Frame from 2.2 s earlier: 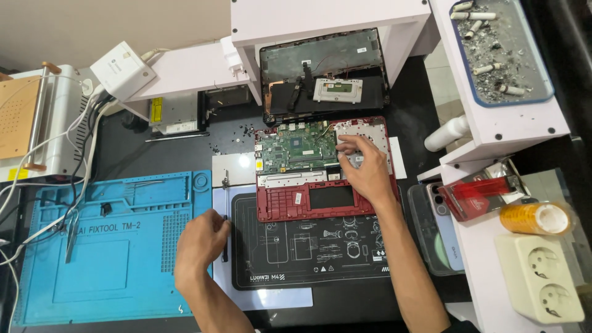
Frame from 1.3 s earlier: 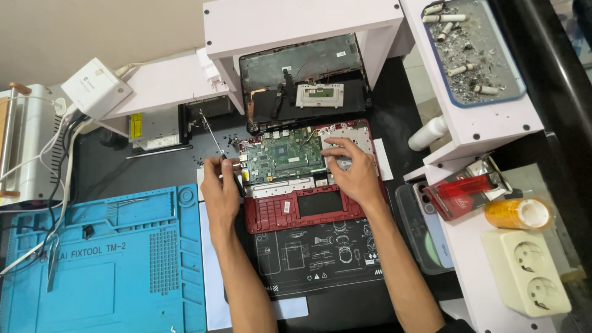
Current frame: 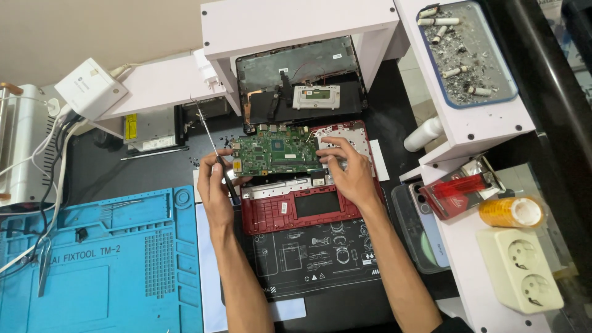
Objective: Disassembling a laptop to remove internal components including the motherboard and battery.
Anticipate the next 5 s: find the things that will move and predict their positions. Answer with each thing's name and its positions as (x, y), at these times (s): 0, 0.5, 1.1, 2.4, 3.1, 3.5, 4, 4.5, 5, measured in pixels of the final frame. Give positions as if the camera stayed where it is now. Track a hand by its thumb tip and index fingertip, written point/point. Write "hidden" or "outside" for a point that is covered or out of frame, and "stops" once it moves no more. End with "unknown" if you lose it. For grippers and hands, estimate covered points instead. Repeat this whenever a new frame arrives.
green laptop motherboard: (277, 152) (276, 152) (262, 156) (304, 81) stops
screwdriver with black and blue handle: (221, 165) (220, 166) (198, 165) (206, 163) (206, 162) (211, 156) (209, 160) (205, 167) (194, 154)
left hand: (217, 164)/(228, 161) (216, 165)/(226, 162) (195, 171)/(204, 167) (203, 166)/(213, 162) (204, 167)/(213, 159) (211, 163)/(217, 157) (209, 166)/(203, 165) (204, 167)/(201, 163) (191, 151)/(197, 151)
right hand: (332, 155)/(324, 140) (326, 156)/(328, 137) (314, 164)/(314, 137) (340, 96)/(342, 77) (337, 96)/(342, 83) (325, 140)/(327, 122) (321, 157)/(320, 143) (324, 157)/(319, 143) (320, 161)/(319, 144)

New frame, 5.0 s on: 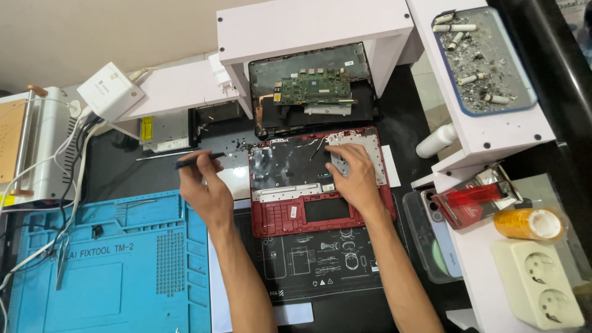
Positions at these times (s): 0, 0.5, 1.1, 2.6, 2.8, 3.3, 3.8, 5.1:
screwdriver with black and blue handle: (205, 157) (212, 123) (221, 124) (227, 125) (227, 126) (227, 125) (230, 120) (231, 122)
left hand: (203, 154)/(208, 153) (211, 114)/(213, 120) (221, 115)/(219, 120) (226, 117)/(225, 121) (227, 118)/(226, 121) (226, 118)/(225, 120) (225, 120)/(210, 84) (231, 107)/(226, 117)
right hand: (329, 167)/(329, 149) (327, 165)/(327, 146) (366, 156)/(367, 135) (329, 164)/(328, 148) (325, 165)/(323, 151) stops

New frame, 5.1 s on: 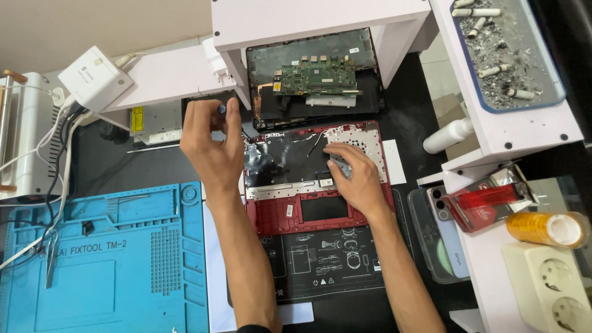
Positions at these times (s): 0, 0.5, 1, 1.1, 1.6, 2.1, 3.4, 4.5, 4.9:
screwdriver with black and blue handle: (229, 117) (225, 123) (219, 114) (219, 113) (229, 113) (229, 112) (229, 113) (294, 126) (300, 125)
left hand: (229, 101)/(224, 112) (208, 103)/(223, 103) (210, 104)/(213, 103) (203, 104)/(219, 98) (216, 106)/(230, 102) (219, 106)/(228, 104) (227, 109)/(222, 102) (256, 105)/(278, 106) (269, 105)/(289, 106)

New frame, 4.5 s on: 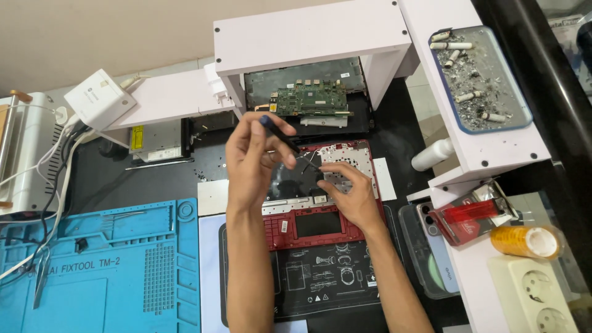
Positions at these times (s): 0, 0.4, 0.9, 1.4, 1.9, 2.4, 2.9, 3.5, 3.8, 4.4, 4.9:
screwdriver with black and blue handle: (290, 142) (295, 142) (306, 143) (263, 132) (208, 140) (215, 141) (222, 139) (285, 146) (288, 147) (298, 149) (208, 138)
left hand: (255, 123)/(274, 124) (266, 123)/(285, 124) (287, 126)/(303, 129) (251, 125)/(268, 123) (182, 128)/(202, 128) (188, 126)/(208, 127) (194, 126)/(217, 128) (253, 123)/(275, 131) (259, 124)/(279, 133) (274, 126)/(290, 132) (183, 127)/(204, 128)

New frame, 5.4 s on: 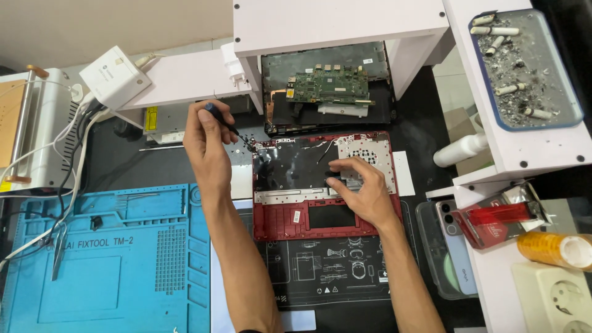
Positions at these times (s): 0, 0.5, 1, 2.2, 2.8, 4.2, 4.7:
left hand: (204, 108)/(227, 112) (224, 108)/(231, 107) (238, 105)/(228, 106) (202, 108)/(229, 109) (227, 111)/(233, 107) (218, 110)/(234, 108) (219, 111)/(235, 108)

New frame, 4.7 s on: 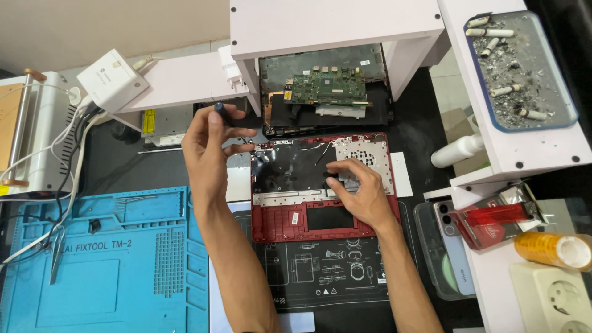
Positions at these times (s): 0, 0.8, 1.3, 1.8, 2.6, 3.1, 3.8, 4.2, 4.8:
screwdriver with black and blue handle: (228, 119) (227, 119) (225, 119) (228, 121) (266, 127) (299, 134) (313, 139) (255, 121) (224, 120)
left hand: (216, 113)/(232, 110) (219, 113)/(228, 107) (214, 113)/(229, 110) (218, 114)/(229, 111) (245, 114)/(263, 117) (276, 114)/(292, 115) (298, 117)/(311, 122) (236, 109)/(250, 110) (203, 110)/(218, 110)

